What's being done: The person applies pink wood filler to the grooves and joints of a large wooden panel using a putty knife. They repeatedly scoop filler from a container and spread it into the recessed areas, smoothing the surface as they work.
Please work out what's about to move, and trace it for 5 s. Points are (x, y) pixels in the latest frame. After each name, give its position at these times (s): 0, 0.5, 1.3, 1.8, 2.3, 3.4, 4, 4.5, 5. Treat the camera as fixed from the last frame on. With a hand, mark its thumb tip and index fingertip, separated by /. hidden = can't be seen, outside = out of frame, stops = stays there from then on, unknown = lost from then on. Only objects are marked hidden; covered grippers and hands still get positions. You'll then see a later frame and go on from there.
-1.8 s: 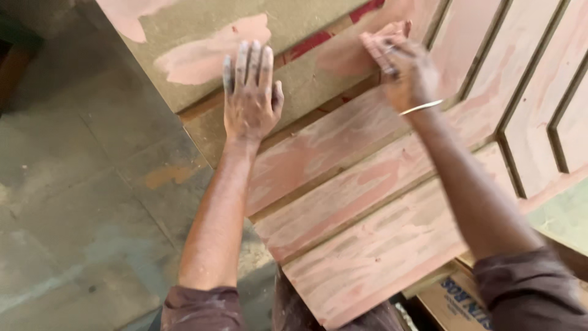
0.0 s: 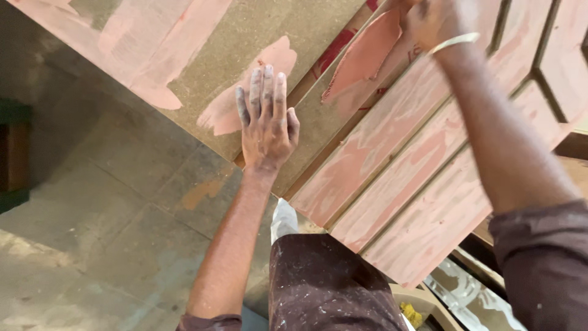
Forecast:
filler-coated flat putty knife: hidden (372, 87) (309, 129) (289, 184) (316, 130) hidden (322, 131) (331, 143) (324, 144)
left hand: (288, 111)/(278, 76) (265, 102)/(246, 71) (246, 98)/(233, 64) (250, 93)/(233, 59) (249, 99)/(232, 69) (252, 92)/(242, 54) (251, 92)/(240, 58) (247, 94)/(234, 63) (246, 96)/(235, 56)

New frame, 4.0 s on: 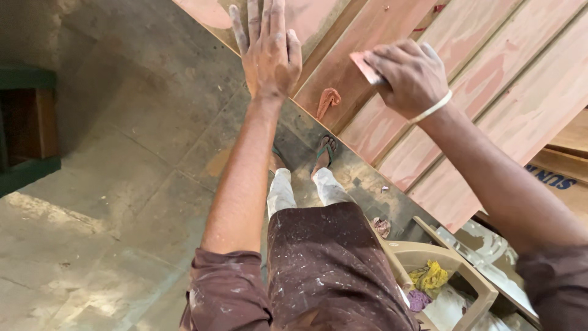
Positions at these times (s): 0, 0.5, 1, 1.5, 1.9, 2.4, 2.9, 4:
filler-coated flat putty knife: (368, 67) (373, 85) (364, 87) (328, 78) (360, 67) (366, 43) (351, 66) (368, 70)
left hand: (290, 33)/outside (286, 35)/outside (286, 36)/outside (282, 36)/outside (279, 34)/outside (275, 38)/outside (278, 40)/outside (280, 44)/outside
right hand: (370, 78)/(357, 64) (378, 89)/(373, 88) (377, 76)/(387, 73) (348, 81)/(340, 73) (375, 74)/(352, 56) (378, 53)/(372, 43) (370, 68)/(354, 54) (374, 71)/(369, 62)

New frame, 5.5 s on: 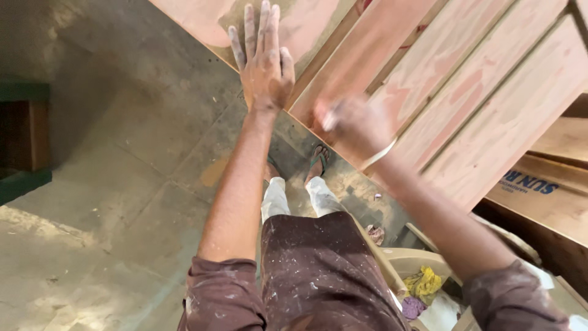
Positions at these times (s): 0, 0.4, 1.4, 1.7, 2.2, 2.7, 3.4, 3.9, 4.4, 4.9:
filler-coated flat putty knife: (326, 116) (364, 177) (481, 165) (475, 153) (471, 169) (530, 172) outside hidden hidden hidden
left hand: (281, 48)/(273, 5) (280, 122)/(281, 99) (381, 94)/(386, 64) (374, 123)/(378, 106) (369, 152)/(368, 131) (572, 244)/outside outside outside unknown
right hand: (339, 119)/(341, 115) (365, 185)/(345, 164) (493, 167)/(479, 143) (485, 160)/(472, 134) (484, 173)/(466, 149) (555, 169)/(523, 140) outside unknown

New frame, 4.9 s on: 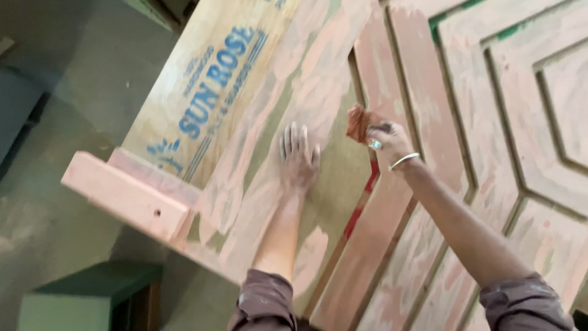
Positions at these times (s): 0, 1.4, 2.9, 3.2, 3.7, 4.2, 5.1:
filler-coated flat putty knife: (367, 127) (360, 118) (366, 154) (345, 149) (369, 169) (363, 150) (357, 210)
right hand: (367, 135)/(356, 122) (368, 115)/(354, 116) (368, 154)/(360, 150) (358, 151)/(352, 148) (379, 182)/(357, 173) (368, 156)/(362, 148) (366, 214)/(348, 205)

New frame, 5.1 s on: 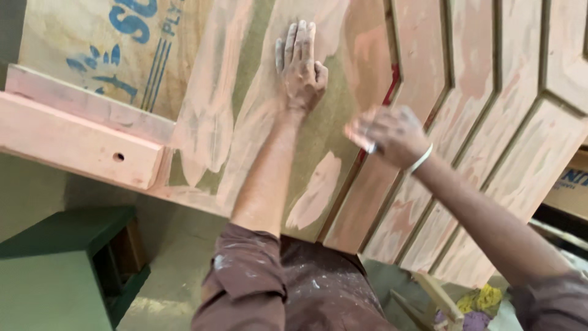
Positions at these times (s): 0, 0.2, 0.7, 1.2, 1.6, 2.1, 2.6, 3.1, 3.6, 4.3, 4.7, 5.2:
filler-coated flat putty knife: (361, 138) (359, 140) (362, 123) (350, 188) (343, 199) (327, 274) (318, 256) (318, 230) (295, 232) (333, 146) (354, 90) (345, 98)
left hand: (312, 66)/(305, 26) (299, 108)/(297, 74) (297, 133)/(298, 100) (296, 166)/(296, 137) (289, 179)/(285, 152) (290, 184)/(289, 158) (282, 181)/(278, 153) (276, 174)/(268, 148) (279, 175)/(270, 148) (279, 164)/(269, 139) (282, 161)/(273, 136) (280, 161)/(273, 135)
right hand: (370, 143)/(350, 133) (369, 157)/(347, 146) (366, 134)/(362, 124) (360, 206)/(343, 198) (355, 213)/(346, 199) (329, 268)/(320, 258) (327, 253)/(313, 243) (327, 230)/(320, 223) (306, 236)/(311, 234) (346, 153)/(327, 143) (356, 107)/(355, 92) (351, 114)/(344, 106)

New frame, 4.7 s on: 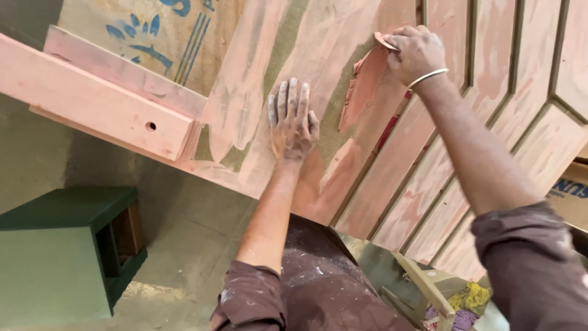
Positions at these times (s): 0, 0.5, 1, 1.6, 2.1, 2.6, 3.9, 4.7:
filler-coated flat putty knife: (388, 42) (381, 46) (370, 85) (390, 33) (353, 160) outside outside outside
left hand: (309, 112)/(304, 82) (307, 112)/(304, 81) (305, 112)/(303, 82) (306, 115)/(302, 86) (313, 100)/(302, 70) (582, 291)/(564, 281) outside outside
right hand: (388, 60)/(388, 45) (385, 63)/(378, 54) (369, 91)/(359, 80) (392, 51)/(388, 42) (370, 173)/(363, 165) outside outside outside

